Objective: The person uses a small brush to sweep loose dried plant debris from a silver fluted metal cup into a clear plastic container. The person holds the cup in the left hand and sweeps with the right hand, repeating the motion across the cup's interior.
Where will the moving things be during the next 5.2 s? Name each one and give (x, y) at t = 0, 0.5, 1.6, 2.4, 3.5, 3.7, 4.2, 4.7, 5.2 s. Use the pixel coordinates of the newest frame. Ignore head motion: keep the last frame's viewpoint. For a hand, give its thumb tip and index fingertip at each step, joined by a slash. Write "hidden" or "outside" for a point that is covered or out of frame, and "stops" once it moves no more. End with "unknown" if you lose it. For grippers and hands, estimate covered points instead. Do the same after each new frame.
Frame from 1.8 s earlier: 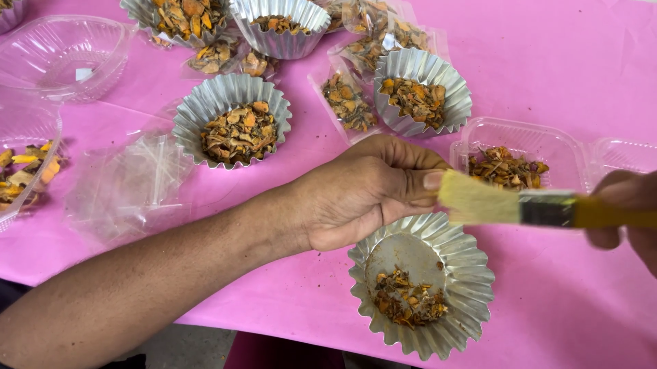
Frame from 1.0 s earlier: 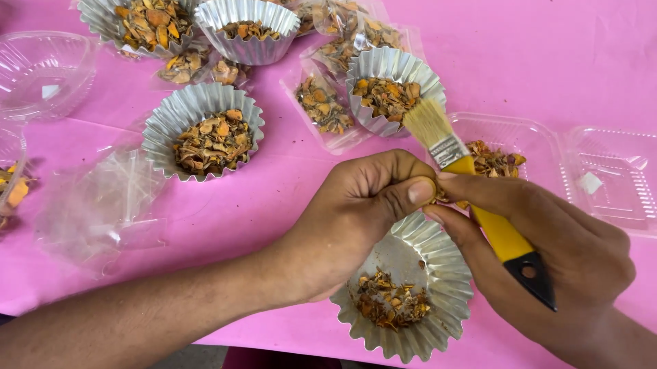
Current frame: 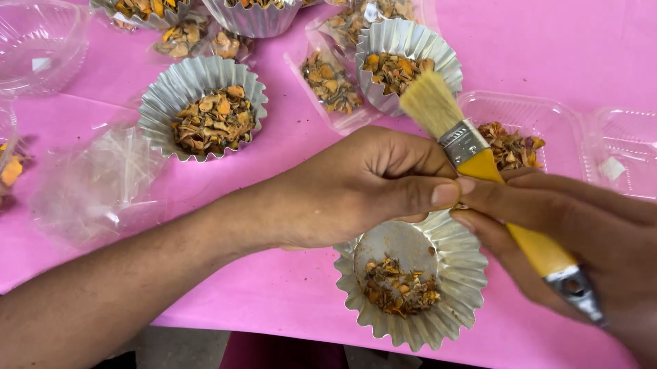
yellow-handled paintbrush: (495, 190) (564, 118) (626, 76) (570, 95) (647, 125) outside (558, 175) (557, 169) (493, 134)
silver fluted metal cup: (411, 275) (411, 275) (419, 238) (410, 238) stops
dried orange root chip: hidden hidden hidden hidden (447, 133) (432, 102) (438, 130) (443, 155) (448, 177)
left hand: (461, 188)/(430, 212) (501, 135)/(492, 150) (385, 189)/(388, 196) (358, 255)/(373, 281) (428, 145)/(443, 138) (417, 111)/(431, 107) (421, 116)/(432, 117) (420, 138)/(436, 129) (441, 185)/(453, 186)
right hand: (467, 214)/(467, 183) (537, 141)/(532, 131) (604, 90)/(581, 77) (557, 111)/(531, 100) outside/(645, 138) outside (597, 182)/(560, 150) (628, 169)/(580, 144) (461, 188)/(460, 158)

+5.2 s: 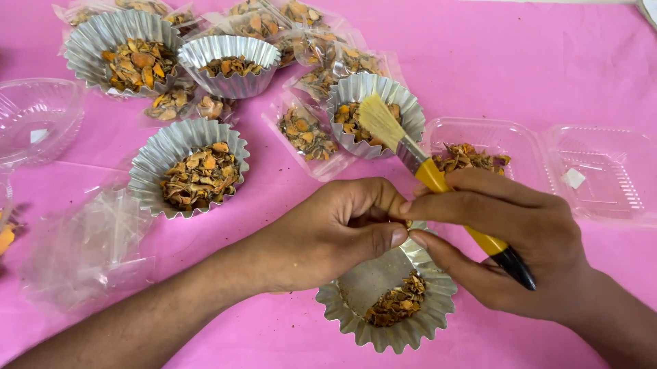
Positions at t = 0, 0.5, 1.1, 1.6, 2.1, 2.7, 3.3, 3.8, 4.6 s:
yellow-handled paintbrush: (439, 184) (453, 190) (519, 205) (617, 126) (641, 112) (609, 124) (571, 134) (602, 155) (459, 204)
left hand: (403, 231)/(414, 230) (402, 198)/(421, 211) (383, 176)/(408, 176) (419, 164)/(410, 182) (461, 273)/(479, 286) (420, 280)/(438, 294) (381, 299)/(389, 307) (407, 223)/(380, 238) (415, 236)/(413, 251)
right hand: (420, 233)/(413, 208) (416, 207)/(424, 204) (556, 225)/(520, 187) (618, 140)/(608, 109) (631, 113)/(628, 113) (602, 120)/(593, 118) (561, 129)/(552, 125) (637, 150)/(591, 133) (425, 250)/(421, 222)

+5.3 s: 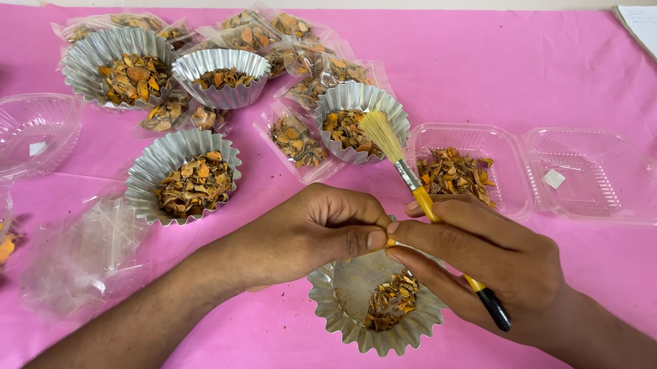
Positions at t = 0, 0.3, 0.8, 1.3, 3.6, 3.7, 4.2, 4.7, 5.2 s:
yellow-handled paintbrush: (431, 211) (434, 212) (452, 203) (514, 201) (597, 133) (551, 118) (521, 167) (540, 266) (563, 286)
dried orange root chip: (391, 242) (394, 241) (389, 221) (374, 195) hidden hidden hidden hidden hidden
dried orange root chip: hidden hidden hidden hidden hidden hidden hidden (402, 189) (409, 207)
left hand: (385, 236)/(389, 252) (387, 240)/(405, 248) (385, 224)/(401, 227) (371, 193)/(386, 207) (381, 253)/(398, 250) (351, 272)/(338, 282) (325, 270)/(342, 276) (394, 189)/(388, 204) (400, 208)/(409, 209)
right hand: (400, 249)/(397, 231) (397, 248)/(401, 234) (430, 224)/(423, 201) (529, 214)/(489, 183) (641, 130)/(599, 112) (576, 114)/(566, 124) (513, 146)/(516, 143) (558, 271)/(520, 240) (612, 308)/(565, 259)

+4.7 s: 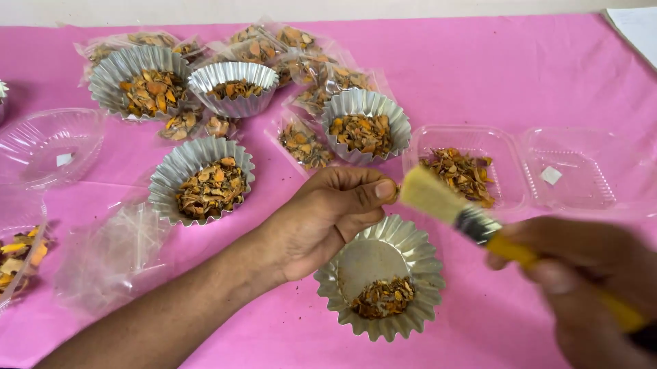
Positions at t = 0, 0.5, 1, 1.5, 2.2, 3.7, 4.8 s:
yellow-handled paintbrush: (526, 256) (545, 273) (461, 175) (480, 184) (521, 178) (625, 149) (504, 180)
dried orange root chip: (397, 191) (405, 207) (406, 214) (401, 206) (393, 196) hidden hidden
left hand: (391, 191)/(385, 204) (396, 207)/(405, 209) (401, 213)/(393, 231) (399, 201)/(424, 198) (381, 186)/(383, 208) (440, 158)/(431, 179) (361, 289)/(364, 299)
right hand: (540, 260)/(507, 233) (588, 290)/(546, 249) (403, 230)/(408, 197) (412, 213)/(413, 205) (528, 206)/(490, 173) outside/(628, 139) (558, 168)/(511, 168)

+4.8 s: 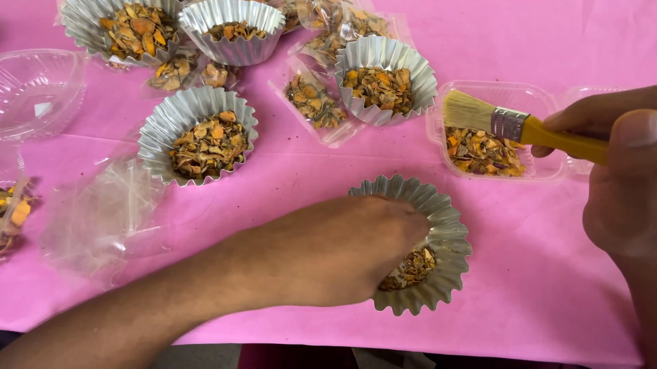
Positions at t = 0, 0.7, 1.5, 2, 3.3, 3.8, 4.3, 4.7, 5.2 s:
yellow-handled paintbrush: (552, 137) (542, 152) (557, 165) (569, 167) (482, 165) (617, 119) (545, 195) (622, 154) (608, 154)
dried orange root chip: hidden hidden hidden hidden (422, 185) (412, 154) (414, 151) (416, 148) hidden
left hand: (375, 256)/(379, 267) (355, 247)/(380, 254) (409, 214)/(403, 226) (419, 182)/(403, 200) (418, 171)/(428, 198) (407, 147)/(388, 186) (400, 141)/(381, 176) (412, 145)/(379, 179) (392, 155)/(411, 144)
right hand: (631, 120)/(560, 124) (613, 124)/(542, 134) (645, 131)/(561, 150) (623, 197)/(584, 198) (438, 194)/(435, 182) (645, 129)/(629, 99) (612, 196)/(506, 195) outside/(610, 130) outside/(603, 142)

